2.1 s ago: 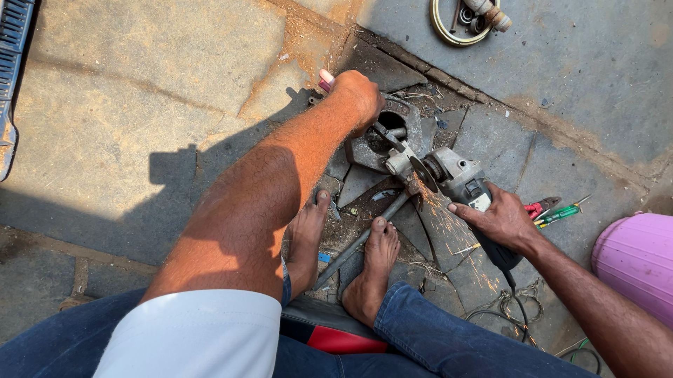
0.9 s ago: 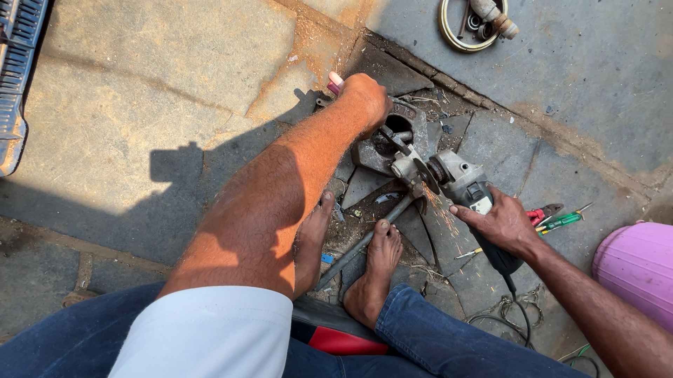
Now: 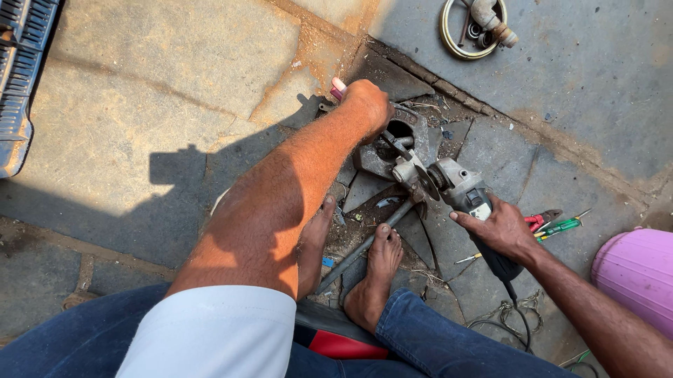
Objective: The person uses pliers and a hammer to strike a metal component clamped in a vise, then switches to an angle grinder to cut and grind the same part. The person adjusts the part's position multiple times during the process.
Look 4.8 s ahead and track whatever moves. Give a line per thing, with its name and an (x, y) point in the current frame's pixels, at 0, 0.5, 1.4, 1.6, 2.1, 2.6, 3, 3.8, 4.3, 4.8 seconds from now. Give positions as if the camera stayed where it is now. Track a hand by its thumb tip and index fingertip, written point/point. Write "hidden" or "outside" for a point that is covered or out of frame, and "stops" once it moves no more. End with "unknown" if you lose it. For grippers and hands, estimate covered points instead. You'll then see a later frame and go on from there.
angle grinder with dark body: (474, 213) (484, 214) (522, 226) (534, 235) (533, 235) (530, 233) (525, 232) (522, 227) (520, 225) (515, 225)
pliers with pink and red handles: (380, 129) (379, 138) (376, 178) (417, 202) (482, 234) (484, 230) (456, 222) (344, 136) (328, 165) (326, 172)
whitish metal pipe fitting: (407, 170) (408, 176) (423, 182) (456, 213) (480, 292) (468, 279) (485, 224) (396, 142) (385, 145) (382, 143)
left hand: (358, 137)/(371, 118) (371, 127)/(377, 118) (386, 193)/(389, 175) (444, 219)/(449, 197) (514, 238)/(504, 228) (526, 251)/(508, 227) (500, 231)/(493, 219) (339, 143)/(344, 125) (320, 177)/(319, 155) (323, 189)/(322, 178)
right hand: (457, 218)/(488, 200) (468, 213)/(489, 202) (516, 218)/(512, 223) (529, 224)/(519, 231) (531, 224)/(517, 231) (526, 221)/(514, 227) (523, 222)/(510, 230) (514, 218)/(507, 224) (512, 215)/(506, 222) (506, 215)/(503, 223)

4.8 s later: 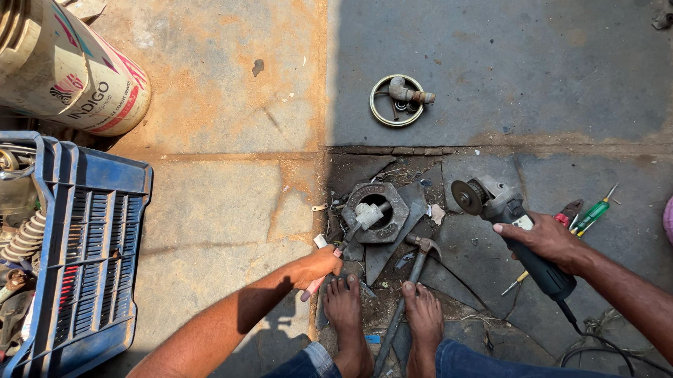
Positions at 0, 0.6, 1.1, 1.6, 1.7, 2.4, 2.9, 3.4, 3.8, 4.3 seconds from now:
angle grinder with dark body: (518, 233) (516, 233) (512, 237) (506, 244) (501, 246) (469, 238) (467, 234) (470, 232) (475, 231) (478, 231)
pliers with pink and red handles: (335, 255) (338, 240) (333, 238) (346, 214) (348, 208) (364, 199) (369, 196) stops
whitish metal pipe fitting: (369, 215) (371, 217) (370, 230) (386, 221) (388, 219) (398, 219) (402, 217) stops
left hand: (336, 270)/(336, 262) (338, 249)/(332, 254) (332, 245)/(329, 235) (337, 218)/(332, 211) (336, 212)/(337, 204) (358, 189)/(354, 188) (359, 187)/(356, 186) stops
right hand: (498, 228)/(513, 236) (495, 229)/(512, 234) (491, 235)/(506, 238) (485, 244)/(500, 242) (481, 249)/(495, 244) (450, 246)/(472, 234) (449, 242)/(473, 234) (451, 242)/(477, 228) (455, 242)/(480, 226) (457, 241)/(485, 218)

